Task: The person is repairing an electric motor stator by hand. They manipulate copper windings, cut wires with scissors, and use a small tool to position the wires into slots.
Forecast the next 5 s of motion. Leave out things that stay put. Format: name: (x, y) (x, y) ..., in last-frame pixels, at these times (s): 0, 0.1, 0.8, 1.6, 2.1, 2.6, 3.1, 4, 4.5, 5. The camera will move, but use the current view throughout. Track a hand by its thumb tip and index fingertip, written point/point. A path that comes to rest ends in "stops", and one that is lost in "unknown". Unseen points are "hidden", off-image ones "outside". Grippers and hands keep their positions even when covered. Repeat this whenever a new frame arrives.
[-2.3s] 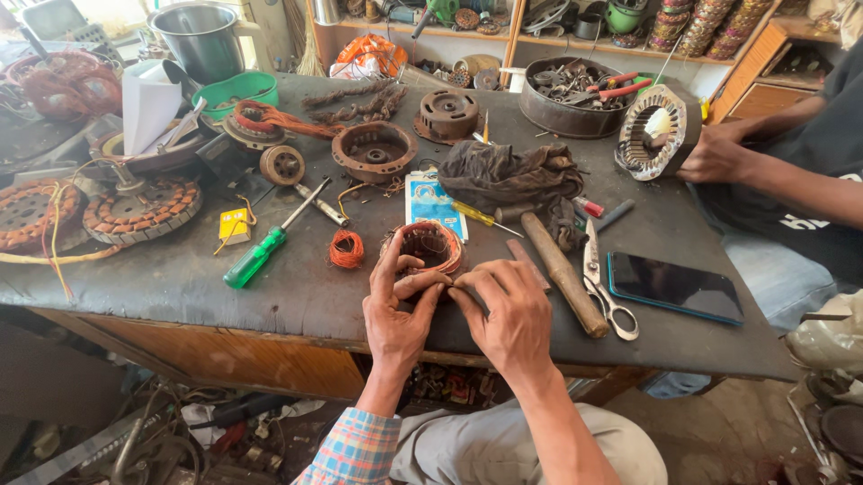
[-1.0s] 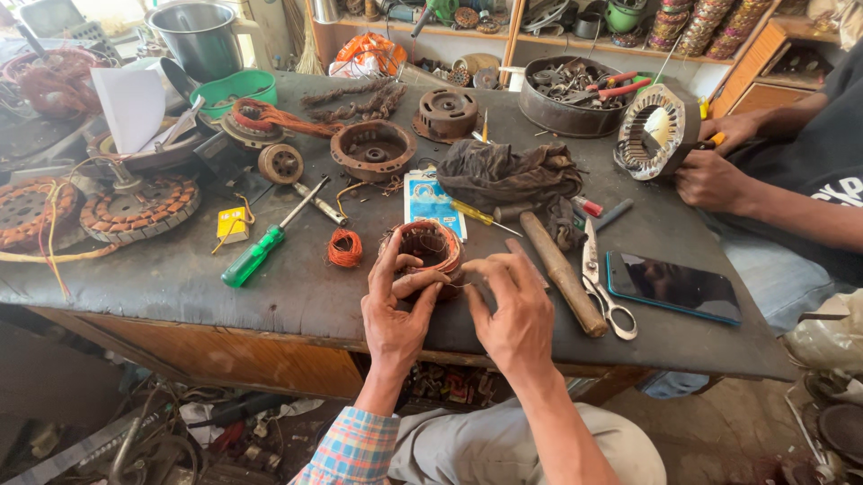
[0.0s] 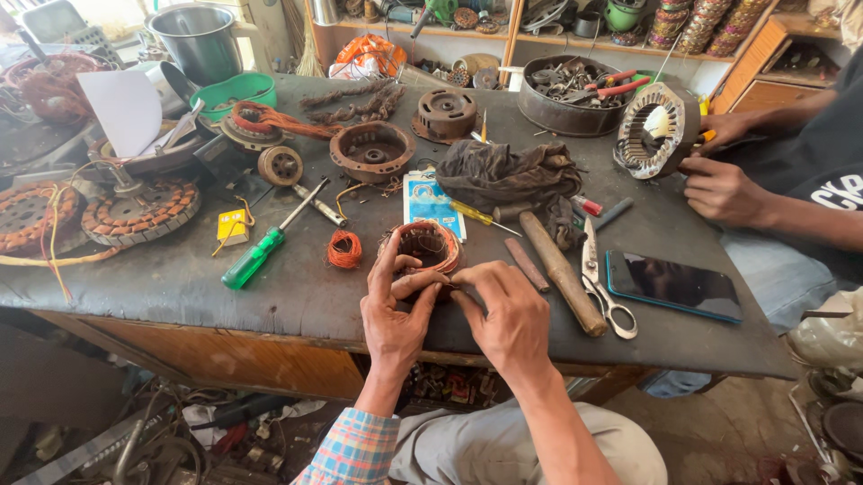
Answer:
large steel scissors: (599, 283) (599, 283) (599, 283) (599, 283) (599, 283) (599, 283) (599, 283) (599, 283) (605, 288) (642, 321)
right hand: (455, 292)/(462, 279) (452, 291)/(460, 281) (462, 294)/(466, 274) (472, 282)/(464, 275) (453, 294)/(453, 289) (458, 288)/(460, 286) (458, 293)/(454, 275) (605, 307)/(595, 283) (589, 342)/(606, 318) (652, 354)/(663, 326)

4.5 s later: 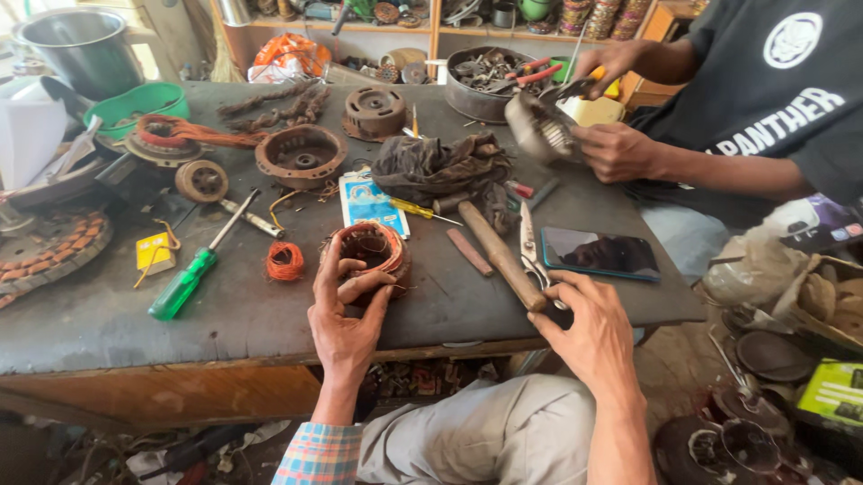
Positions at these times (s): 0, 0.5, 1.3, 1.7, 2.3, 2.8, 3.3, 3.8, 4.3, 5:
large steel scissors: (534, 264) (567, 289) (557, 302) (523, 352) (385, 368) (391, 360) (394, 357) (397, 357) (414, 358) (436, 244)
right hand: (533, 318)/(546, 293) (588, 320)/(595, 293) (566, 351)/(586, 308) (516, 407)/(532, 356) (374, 415)/(402, 362) (375, 403)/(410, 351) (380, 399)/(404, 353) (385, 396)/(403, 354) (406, 388)/(420, 350) (462, 281)/(460, 242)

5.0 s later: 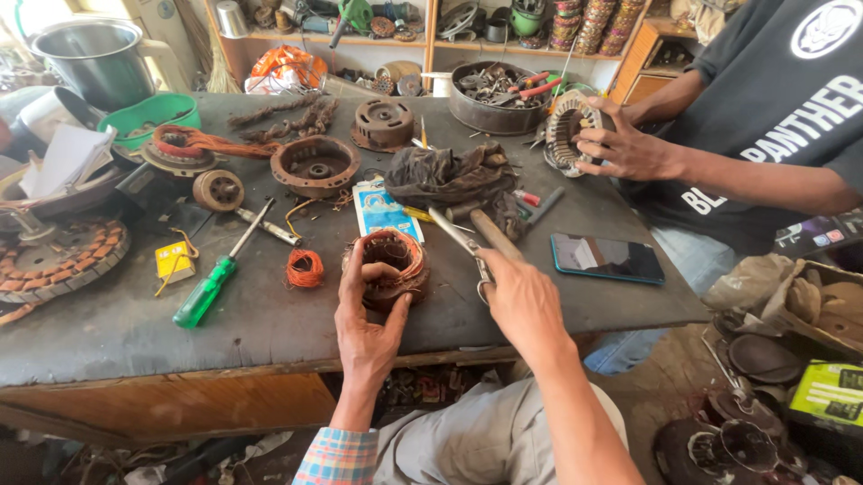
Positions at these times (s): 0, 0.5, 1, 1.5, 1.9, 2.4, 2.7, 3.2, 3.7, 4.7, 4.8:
left hand: (406, 296)/(358, 239) (396, 293)/(349, 244) (402, 281)/(351, 241) (398, 278)/(359, 237) (398, 280)/(357, 238) (422, 287)/(329, 242) (423, 287)/(323, 237) (387, 317)/(321, 210) (393, 314)/(327, 214) (391, 315)/(333, 219) (392, 314)/(332, 219)
right hand: (484, 286)/(481, 247) (406, 285)/(404, 273) (407, 271)/(414, 262) (408, 269)/(416, 262) (428, 253)/(436, 242) (438, 257)/(421, 228) (436, 266)/(422, 238) (435, 286)/(431, 261) (410, 287)/(414, 265) (441, 265)/(440, 255) (445, 265)/(443, 254)

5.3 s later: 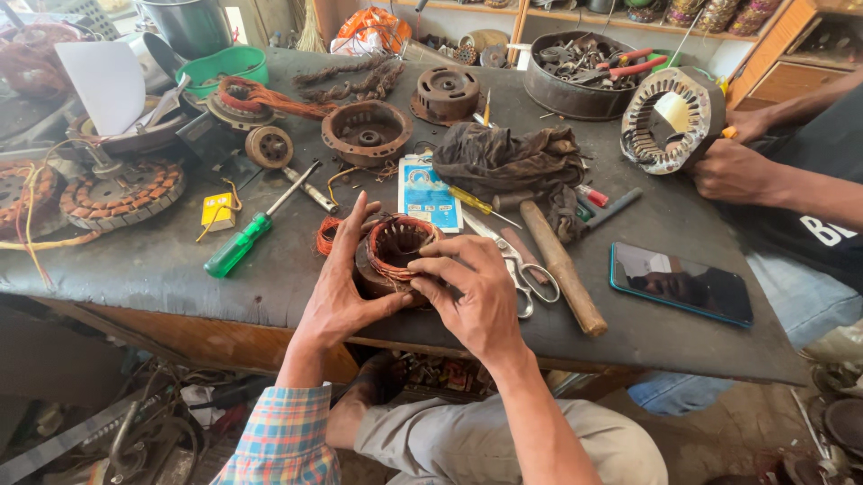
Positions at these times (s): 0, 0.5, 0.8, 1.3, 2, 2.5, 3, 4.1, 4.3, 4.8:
left hand: (410, 302)/(361, 192) (409, 281)/(369, 195) (409, 278)/(367, 194) (409, 279)/(365, 193) (403, 285)/(349, 193) (383, 263)/(346, 191) (367, 255)/(356, 192) (362, 247)/(342, 177) (362, 247)/(348, 170) (377, 220)/(363, 169)
right hand: (412, 282)/(413, 262) (413, 277)/(410, 262) (419, 283)/(412, 264) (416, 275)/(409, 262) (391, 301)/(379, 275) (381, 277)/(381, 267) (379, 272)/(376, 258) (418, 237)/(427, 218) (378, 241)/(381, 215) (488, 227)/(492, 220)

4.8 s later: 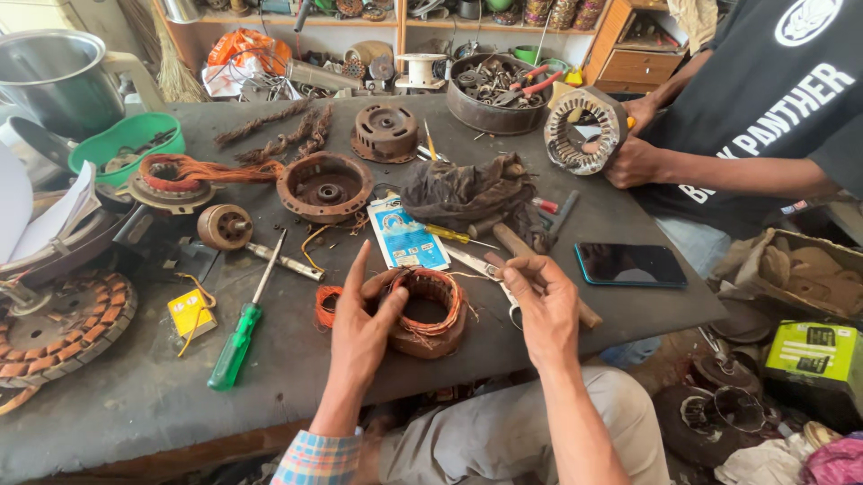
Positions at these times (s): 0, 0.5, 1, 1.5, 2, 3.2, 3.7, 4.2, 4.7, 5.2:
small rusty stator with copper windings: (425, 311) (428, 311) (428, 311) (428, 311) (428, 311) (428, 311) (430, 310) (431, 307) (422, 313) (407, 282)
left hand: (403, 292)/(367, 243) (397, 256)/(404, 210) (395, 219)/(413, 165) (396, 279)/(390, 215) (397, 269)/(391, 200) (389, 223)/(382, 158) (469, 337)/(367, 263) (459, 345)/(385, 251) (445, 362)/(367, 264) (415, 292)/(366, 211)
right hand: (506, 273)/(505, 265) (507, 284)/(509, 269) (504, 286)/(506, 268) (503, 286)/(506, 267) (504, 290)/(508, 270) (521, 292)/(531, 284) (558, 283)/(560, 273) (532, 289)/(532, 279) (502, 320)/(498, 314) (492, 320)/(489, 312)

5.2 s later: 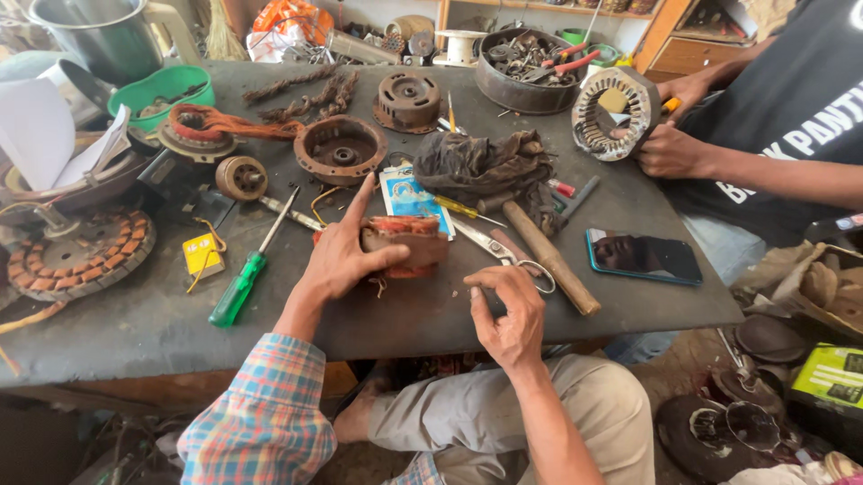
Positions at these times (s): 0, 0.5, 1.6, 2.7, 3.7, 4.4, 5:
small rusty stator with copper windings: (403, 247) (400, 234) (443, 236) (460, 256) (451, 262) stops
large steel scissors: (502, 253) (502, 253) (502, 253) (502, 253) (505, 260) (557, 333) (496, 352)
left hand: (406, 253)/(367, 169) (401, 237)/(353, 174) (478, 237)/(420, 164) (484, 274)/(457, 171) (435, 286)/(421, 197) (433, 299)/(399, 225) (439, 303)/(400, 238)
right hand: (477, 288)/(474, 279) (380, 279)/(386, 256) (432, 316)/(435, 311) (472, 304)/(461, 308) (530, 302)/(530, 284) (557, 372)/(576, 332) (519, 405)/(491, 366)

